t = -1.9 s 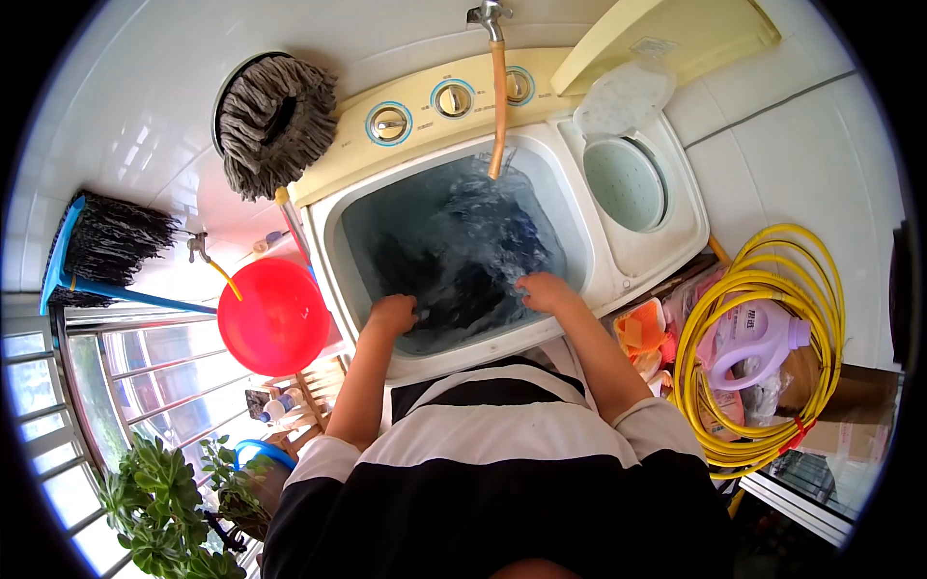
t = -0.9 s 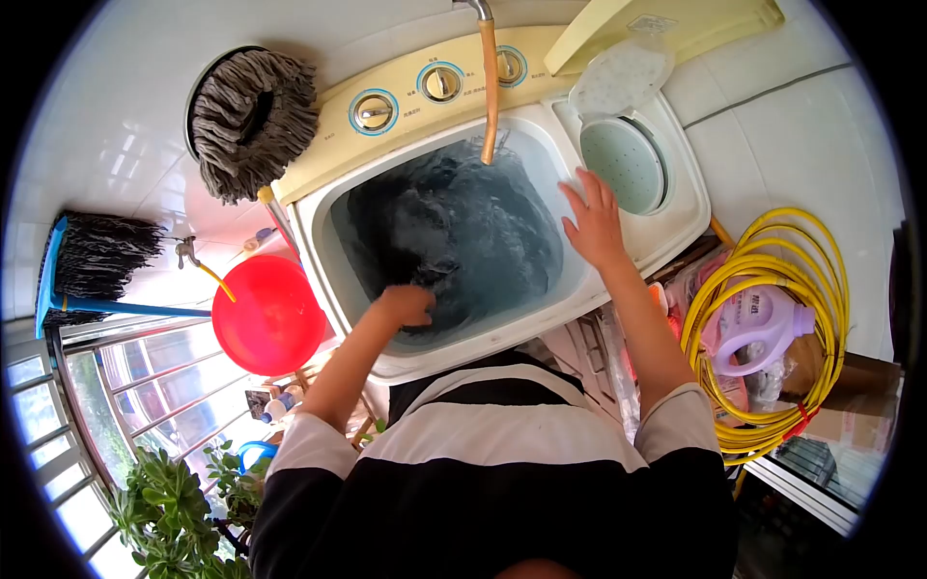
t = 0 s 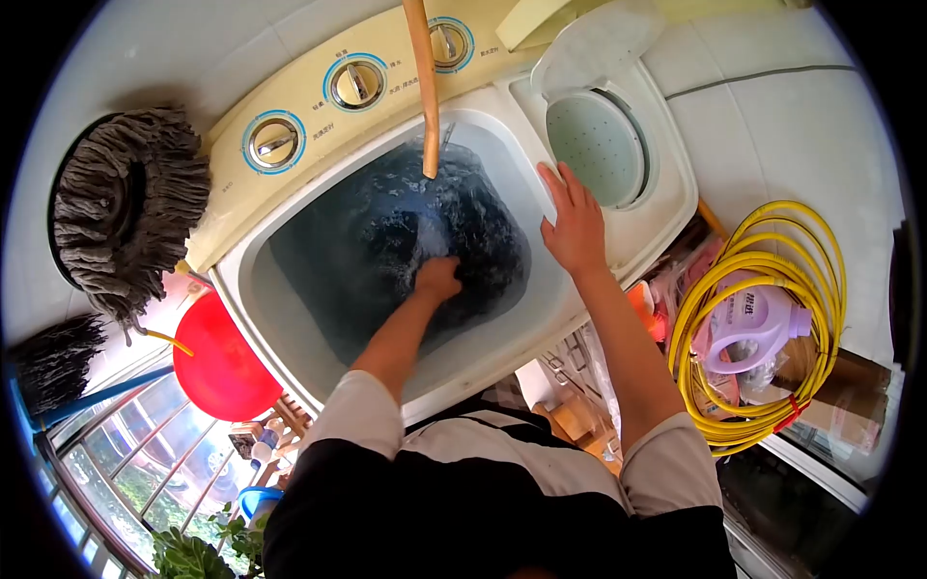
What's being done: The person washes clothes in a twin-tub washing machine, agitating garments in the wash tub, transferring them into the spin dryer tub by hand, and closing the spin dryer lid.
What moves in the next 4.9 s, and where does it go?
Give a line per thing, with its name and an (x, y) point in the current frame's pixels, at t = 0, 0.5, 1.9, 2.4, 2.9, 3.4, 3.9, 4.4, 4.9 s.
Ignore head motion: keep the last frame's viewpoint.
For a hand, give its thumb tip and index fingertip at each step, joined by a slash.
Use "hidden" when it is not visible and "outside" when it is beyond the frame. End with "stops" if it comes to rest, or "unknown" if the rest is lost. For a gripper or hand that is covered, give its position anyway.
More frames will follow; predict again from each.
light blue garment: (429, 234) (429, 234) (429, 234) (429, 234) (338, 274) (389, 257) stops
pale gray garment: hidden (386, 274) hidden (432, 279) (387, 248) hidden hidden hidden hidden
left hand: (454, 282)/(457, 265) (332, 240)/(317, 213) (433, 270)/(405, 243) (406, 319)/(412, 299) (350, 305)/(340, 273) (394, 341)/(388, 311) (289, 223)/(268, 200) (283, 139)/(267, 146) (349, 99)/(312, 114)

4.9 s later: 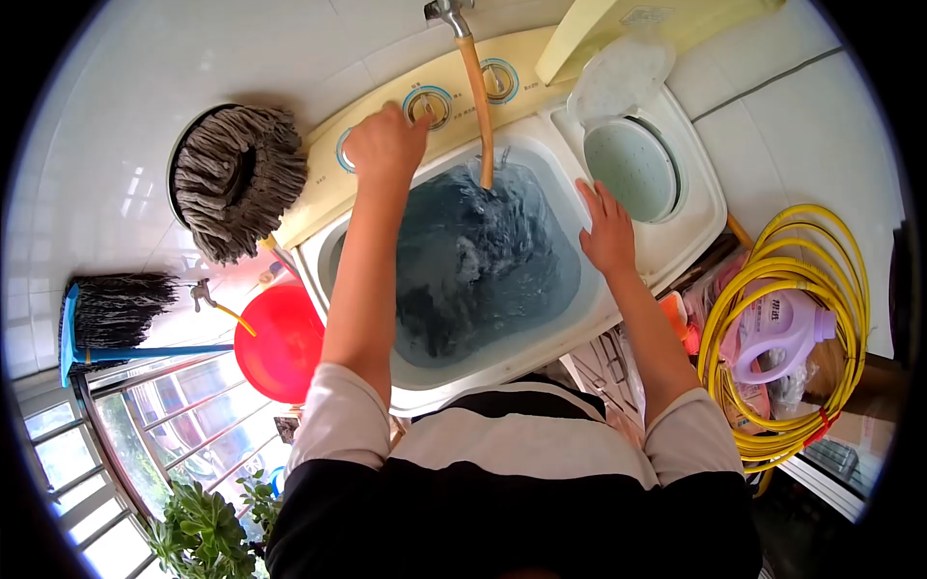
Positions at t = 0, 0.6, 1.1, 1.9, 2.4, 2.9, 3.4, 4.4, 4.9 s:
pale gray garment: hidden hidden hidden (453, 289) (389, 233) (435, 221) (435, 221) (435, 221) (466, 256)
left hand: (424, 120)/(395, 129) (438, 116)/(440, 114) (448, 245)/(427, 215) (454, 285)/(443, 284) (439, 266)/(424, 245) (503, 243)/(493, 244) (468, 197)/(460, 201) (417, 234)/(421, 233) (453, 244)/(423, 252)

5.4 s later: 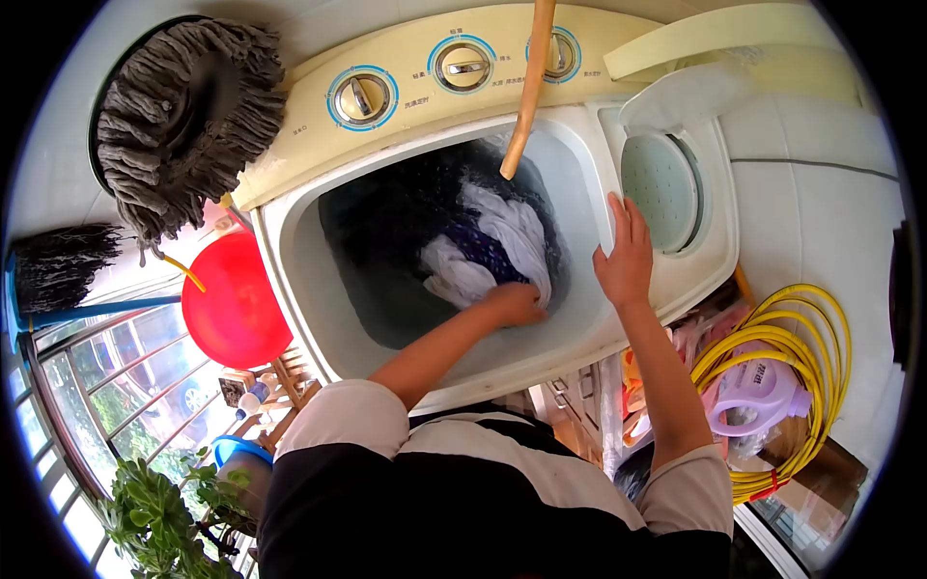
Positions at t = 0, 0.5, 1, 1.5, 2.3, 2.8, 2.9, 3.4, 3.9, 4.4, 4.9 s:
navy garment with colorful dots: (485, 249) (485, 249) (465, 269) (451, 157) (532, 262) (439, 239) (422, 237) (448, 140) (475, 235) (546, 219) (714, 215)
pale gray garment: (492, 246) (482, 280) stops
left hand: (536, 311)/(531, 306) (435, 256)/(420, 231) (435, 238)/(430, 244) (324, 239)/(440, 237) (463, 301)/(459, 293) (378, 261)/(405, 244) (373, 247)/(397, 244) (136, 483)/(186, 486) (375, 235)/(377, 221) (484, 330)/(480, 290) (479, 315)/(475, 289)
right hand: (606, 248)/(615, 196) (606, 248)/(616, 198) (607, 252)/(617, 204) (421, 260)/(429, 229) (586, 307)/(567, 303) (565, 246)/(550, 249) (530, 265)/(530, 251) (415, 297)/(428, 236) (514, 279)/(515, 266) (629, 328)/(614, 291) (882, 313)/(888, 284)

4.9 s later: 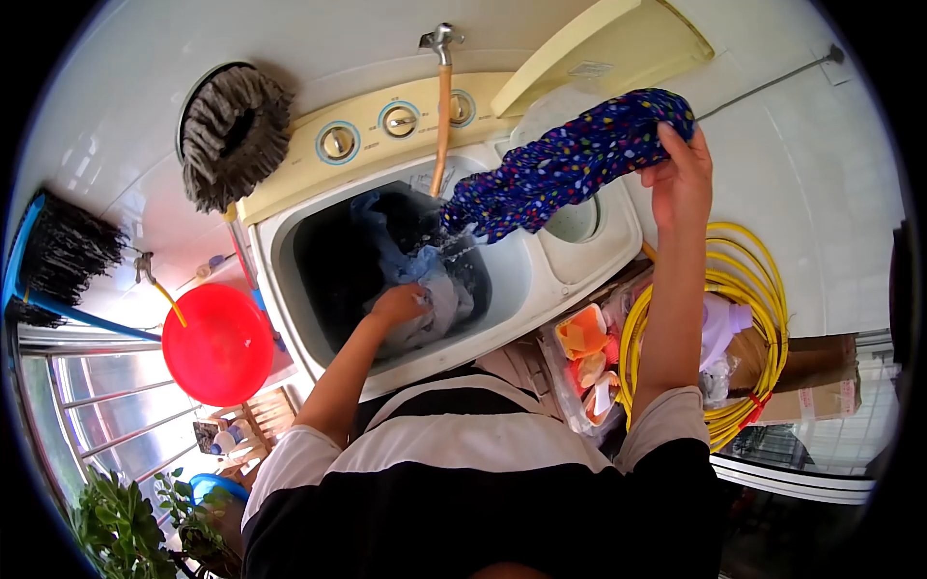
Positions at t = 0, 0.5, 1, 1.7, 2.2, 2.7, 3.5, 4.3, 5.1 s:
navy garment with colorful dots: (565, 166) (638, 145) (596, 181) (531, 217) (531, 217) hidden hidden hidden hidden
left hand: (428, 312)/(422, 295) (440, 285)/(435, 270) (553, 155)/(558, 144) (550, 197)/(550, 195) (427, 280)/(425, 280) (422, 277)/(419, 274) (310, 220)/(316, 228) (372, 239)/(381, 235) (354, 283)/(356, 281)
right hand: (662, 125)/(659, 112) (729, 105)/(736, 97) (648, 154)/(652, 146) (583, 228)/(576, 209) (521, 224)/(536, 209) (521, 224)/(536, 213) (521, 221)/(528, 205) (459, 273)/(463, 268) (598, 512)/(606, 512)

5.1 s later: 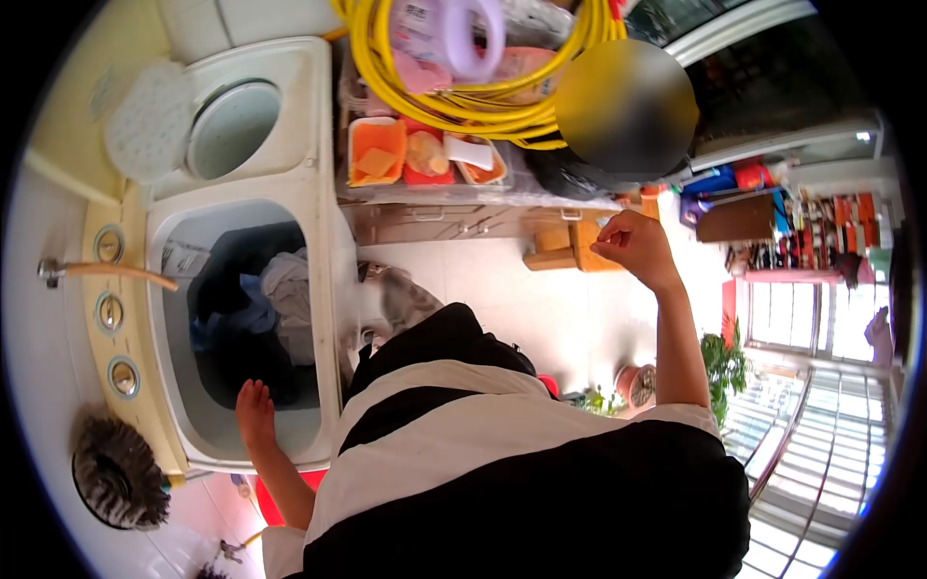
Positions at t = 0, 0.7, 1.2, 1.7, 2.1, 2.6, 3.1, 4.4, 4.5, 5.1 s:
light blue garment: (243, 313) (243, 313) (243, 313) (243, 313) (247, 319) (221, 344) (171, 387) (243, 351) (252, 347) (269, 356)
left hand: (245, 385)/(248, 378) (254, 386)/(254, 380) (273, 380)/(268, 375) (265, 346)/(261, 340) (290, 327)/(287, 329) (234, 359)/(224, 355) (120, 377)/(108, 372) (271, 335)/(257, 331) (284, 329)/(273, 330) (265, 344)/(265, 343)
right hand: (597, 250)/(605, 240) (630, 269)/(643, 254) (503, 239)/(494, 219) (272, 263)/(273, 256) (270, 254)/(274, 248) (277, 269)/(274, 261) (169, 369)/(176, 361) (273, 282)/(261, 279) (267, 282)/(255, 278) (280, 276)/(268, 275)

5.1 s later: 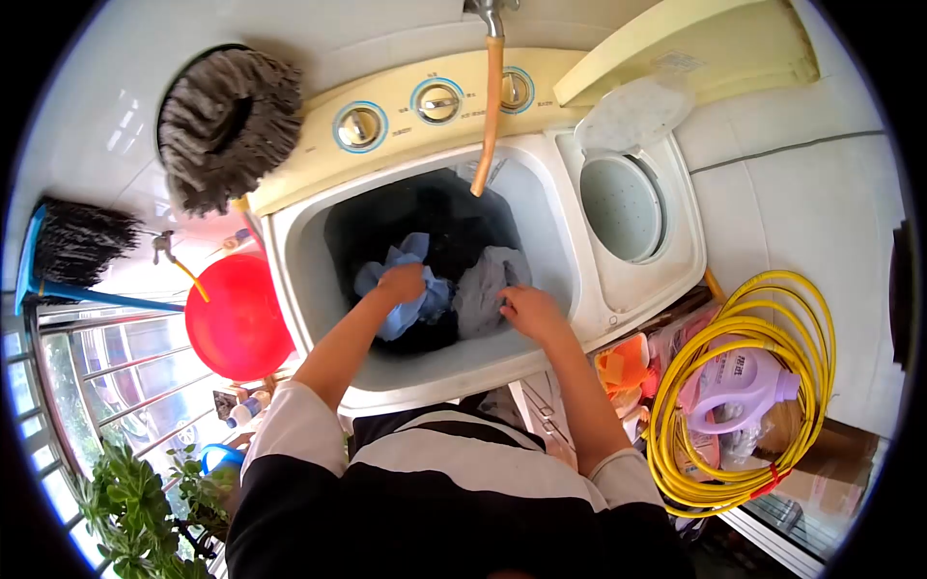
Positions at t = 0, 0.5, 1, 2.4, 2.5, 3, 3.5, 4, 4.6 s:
light blue garment: (404, 287) (442, 274) (482, 245) (600, 218) (600, 218) hidden hidden hidden hidden
pale gray garment: (490, 288) (490, 288) (490, 288) (490, 288) (490, 288) (490, 288) (490, 288) (492, 268) (497, 253)
left hand: (420, 287)/(417, 281) (433, 243)/(448, 232) (405, 245)/(411, 228) (428, 285)/(431, 283) (433, 300)/(431, 300) (433, 253)/(411, 228) (436, 315)/(428, 312) (515, 304)/(501, 296) (447, 269)/(428, 258)
right hand: (505, 311)/(502, 295) (426, 322)/(455, 256) (568, 236)/(548, 218) (631, 233)/(650, 197) (623, 222)/(640, 191) (552, 223)/(578, 189) stops

